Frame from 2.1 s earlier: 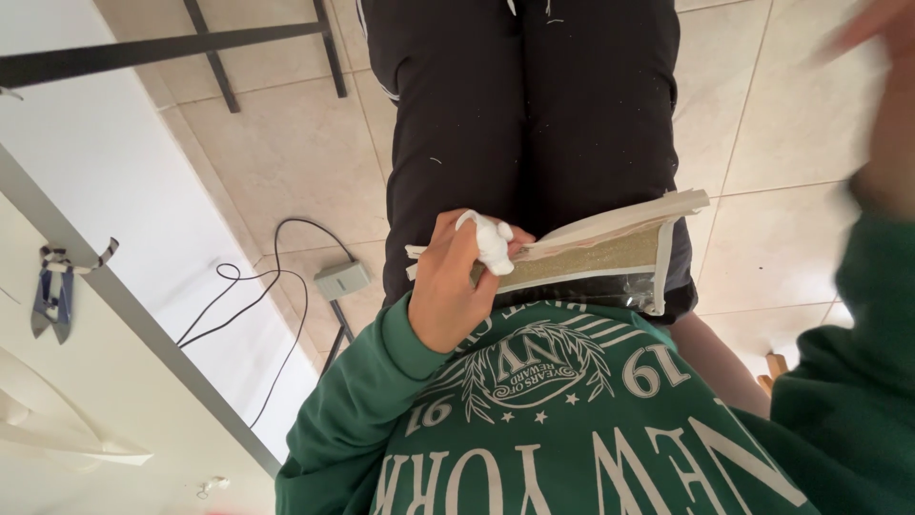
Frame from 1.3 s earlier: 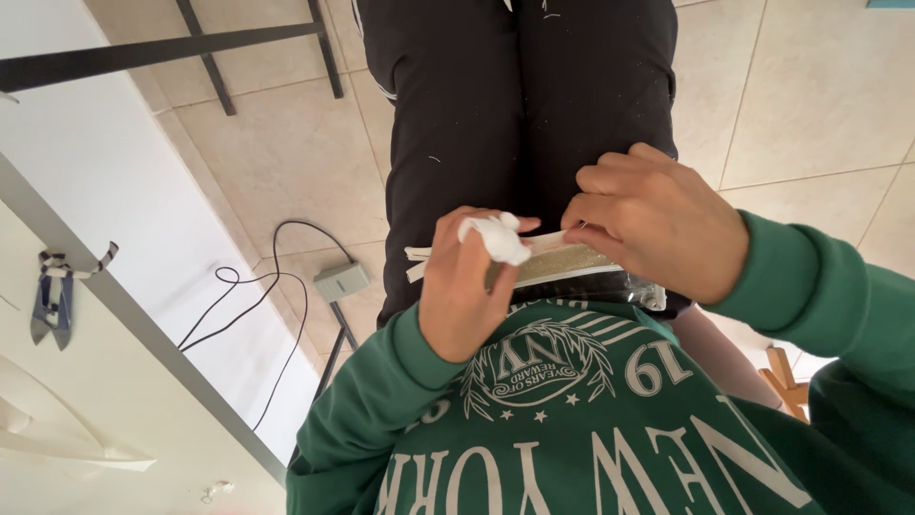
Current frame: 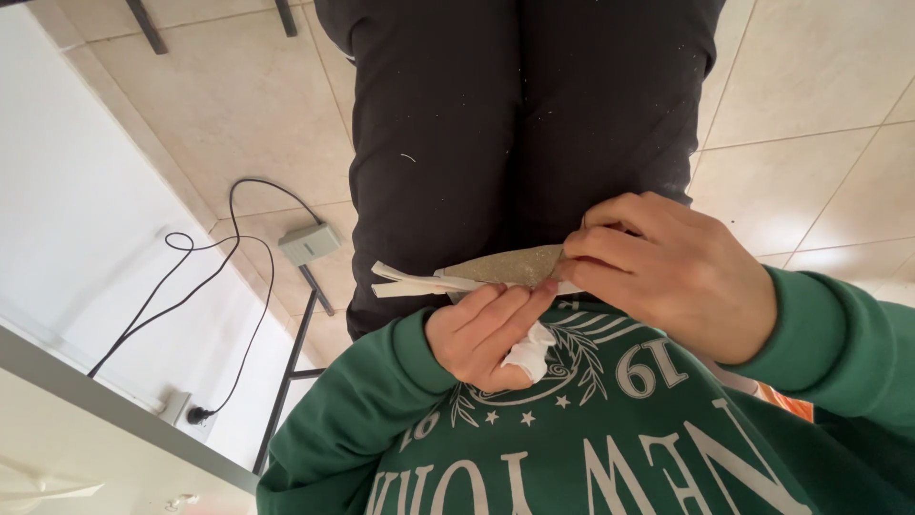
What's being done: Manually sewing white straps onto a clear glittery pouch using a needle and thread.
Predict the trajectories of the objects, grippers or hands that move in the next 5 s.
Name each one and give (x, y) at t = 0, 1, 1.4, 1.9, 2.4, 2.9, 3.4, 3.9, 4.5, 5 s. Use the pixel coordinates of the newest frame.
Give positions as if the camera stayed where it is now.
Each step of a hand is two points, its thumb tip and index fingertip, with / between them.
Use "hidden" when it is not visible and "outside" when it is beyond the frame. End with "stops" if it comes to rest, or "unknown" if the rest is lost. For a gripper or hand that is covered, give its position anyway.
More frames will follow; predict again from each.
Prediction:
clear glittery pouch with white straps: (522, 272) (553, 286) (549, 286) (552, 286) (551, 287) (549, 292) (572, 281) (572, 278) (566, 275) (575, 274)
sewing needle with thread: (555, 266) (556, 266) (556, 262) (553, 257) (552, 260) (550, 273) (665, 377) (619, 297) (582, 232) (583, 230)
left hand: (526, 393)/(542, 304) (544, 274)/(521, 275) (545, 268)/(519, 276) (546, 267)/(520, 278) (543, 268)/(522, 281) (543, 267)/(514, 259) (550, 261)/(518, 277) (546, 254)/(524, 272) (529, 255)/(525, 267) (590, 242)/(550, 218)
right hand: (579, 258)/(573, 268) (585, 245)/(573, 254) (598, 240)/(573, 258) (589, 252)/(573, 258) (570, 263)/(567, 261) (570, 310)/(547, 275) (708, 439)/(691, 406) (750, 324)/(749, 317) (593, 232)/(596, 223) (590, 232)/(596, 220)

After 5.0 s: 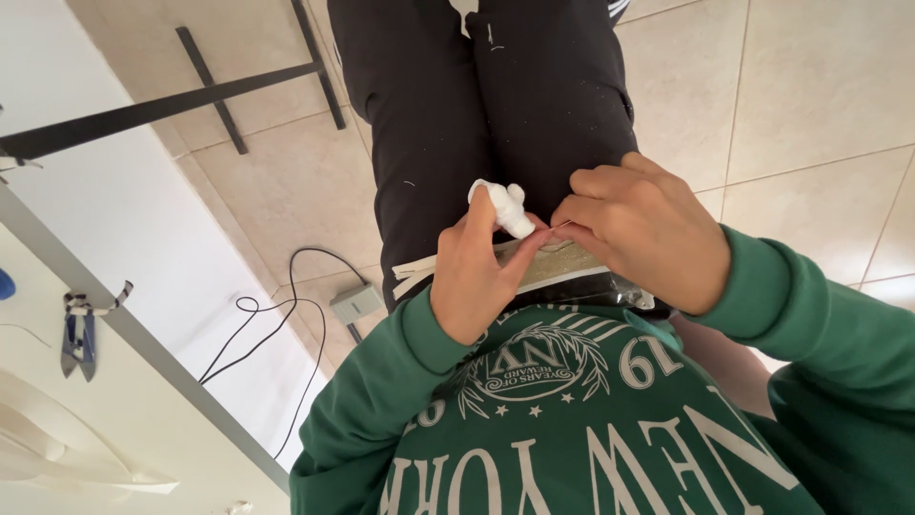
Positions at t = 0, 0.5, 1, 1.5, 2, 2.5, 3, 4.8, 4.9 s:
sewing needle with thread: (552, 229) (579, 243) (575, 246) (564, 240) (564, 240) (561, 241) (563, 246) hidden (745, 108)
left hand: (551, 233)/(515, 215) (542, 231)/(517, 215) (551, 227)/(522, 236) (554, 229)/(523, 239) (557, 229)/(524, 241) (559, 232)/(526, 244) (560, 237)/(532, 256) (548, 253)/(519, 270) (546, 252)/(522, 270)
right hand: (557, 230)/(562, 220) (598, 246)/(591, 241) (583, 253)/(584, 248) (577, 250)/(586, 264) (576, 255)/(580, 258) stops

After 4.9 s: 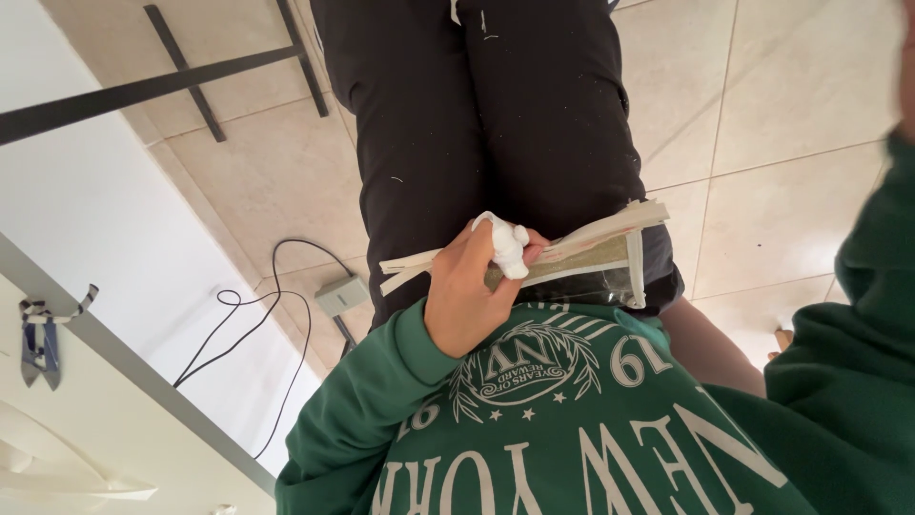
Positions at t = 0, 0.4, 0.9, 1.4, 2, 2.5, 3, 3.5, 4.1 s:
clear glittery pouch with white straps: (550, 263) (550, 263) (551, 259) (560, 257) (526, 246) (523, 243) (539, 256) (558, 255) (557, 256)
sewing needle with thread: (743, 94) (574, 233) (577, 223) (574, 219) (567, 235) (565, 236) (574, 228) (574, 235) (573, 236)
left hand: (542, 247)/(516, 265) (543, 253)/(508, 268) (544, 240)/(527, 243) (568, 229)/(543, 236) (564, 304)/(548, 309) (561, 303)/(546, 305) (571, 241)/(550, 244) (568, 235)/(539, 245) (567, 237)/(533, 245)
right hand: (887, 12)/(820, 20) (584, 236)/(579, 224) (589, 224)/(583, 216) (591, 221)/(581, 217) (600, 210)/(591, 228) (596, 225)/(591, 234) (591, 229)/(587, 223) stops

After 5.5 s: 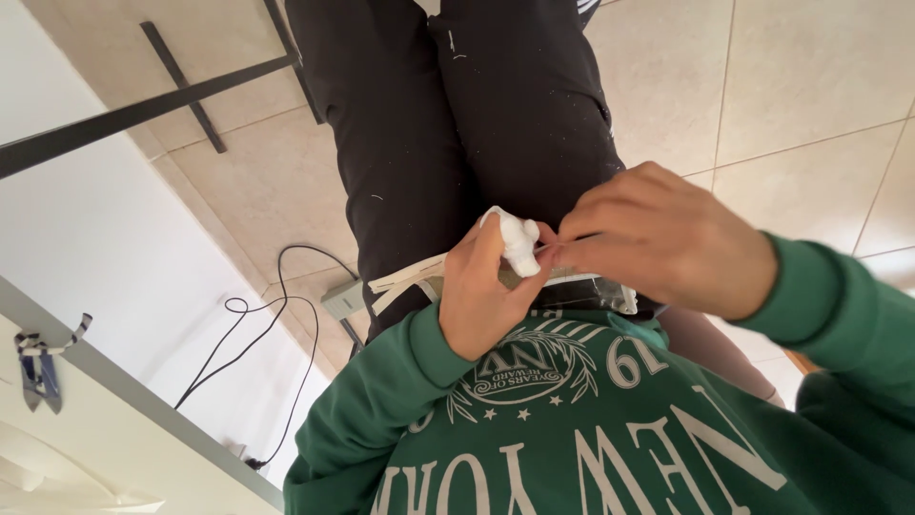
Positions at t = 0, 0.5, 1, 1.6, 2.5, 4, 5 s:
clear glittery pouch with white straps: (546, 283) (554, 270) (551, 266) (541, 265) (546, 266) stops
sewing needle with thread: (555, 246) (702, 332) (637, 275) (570, 217) hidden hidden (594, 217)
left hand: (556, 249)/(522, 256) (547, 243)/(509, 258) (537, 229)/(514, 249) (532, 236)/(513, 247) (557, 220)/(527, 217) (586, 225)/(546, 231) (573, 225)/(537, 209)
right hand: (571, 263)/(554, 255) (729, 374)/(648, 359) unknown

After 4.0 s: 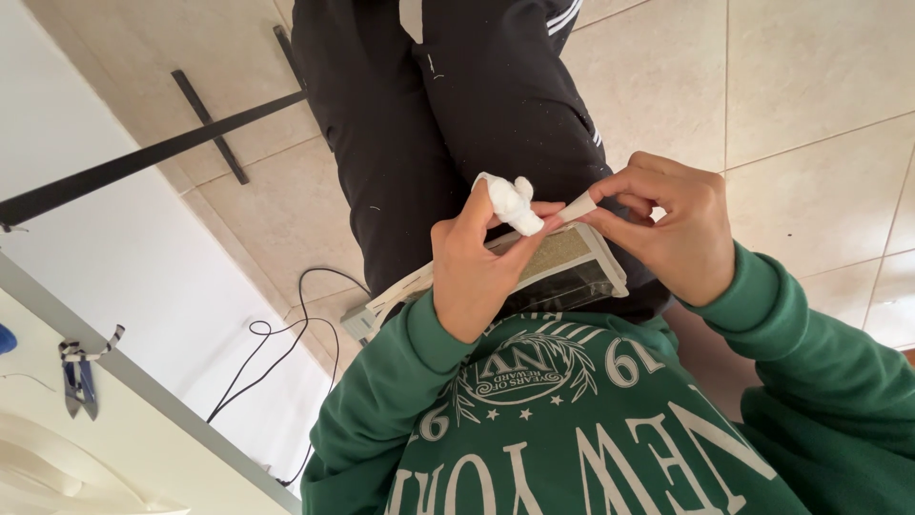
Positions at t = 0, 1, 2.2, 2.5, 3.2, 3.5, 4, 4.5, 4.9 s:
clear glittery pouch with white straps: (535, 263) (530, 263) (539, 260) (536, 265) (536, 263) (536, 264) (547, 260) (499, 267) (496, 268)
sewing needle with thread: hidden (572, 215) (553, 446) (555, 275) (563, 227) (564, 225) (559, 223) (561, 231) (564, 258)
left hand: (561, 221)/(523, 227) (549, 221)/(513, 207) (539, 216)/(514, 199) (541, 218)/(515, 208) (540, 221)/(516, 218) (547, 220)/(518, 218) (555, 220)/(526, 250) (552, 239)/(549, 245) (550, 252)/(549, 259)
right hand: (578, 206)/(585, 196) (577, 195)/(579, 195) outside (573, 280)/(565, 275) (580, 225)/(577, 223) (582, 223)/(576, 226) (581, 224)/(572, 237) (575, 227)/(574, 235) (563, 253)/(566, 256)

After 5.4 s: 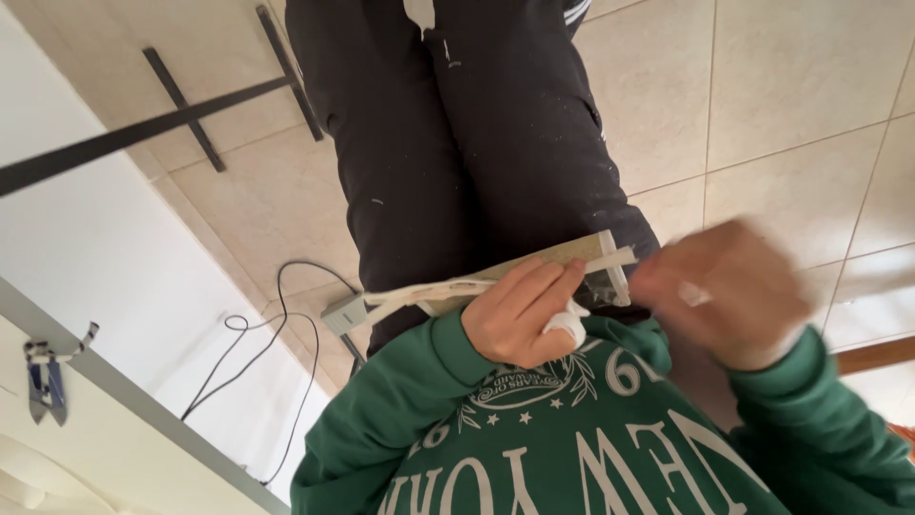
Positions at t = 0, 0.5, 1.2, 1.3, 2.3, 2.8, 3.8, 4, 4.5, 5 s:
clear glittery pouch with white straps: (500, 275) (506, 264) (546, 276) (548, 276) (567, 266) (574, 265) stops
sewing needle with thread: (584, 262) (588, 263) (752, 75) (793, 65) hidden hidden hidden hidden hidden hidden
left hand: (585, 325)/(557, 322) (586, 363)/(582, 282) (558, 248)/(527, 256) (558, 247)/(529, 254) (583, 215)/(560, 208) (613, 218)/(577, 205) (607, 218)/(568, 205) (608, 221)/(573, 211) (611, 217)/(574, 212) (607, 223)/(572, 219)
right hand: (610, 284)/(636, 271) (601, 270)/(595, 253) (846, 5)/(827, 13) (910, 3)/outside (617, 220)/(623, 216) (618, 213)/(625, 211) (619, 213)/(626, 206) (621, 211)/(627, 207) (619, 221)/(629, 211) (618, 220)/(627, 214)

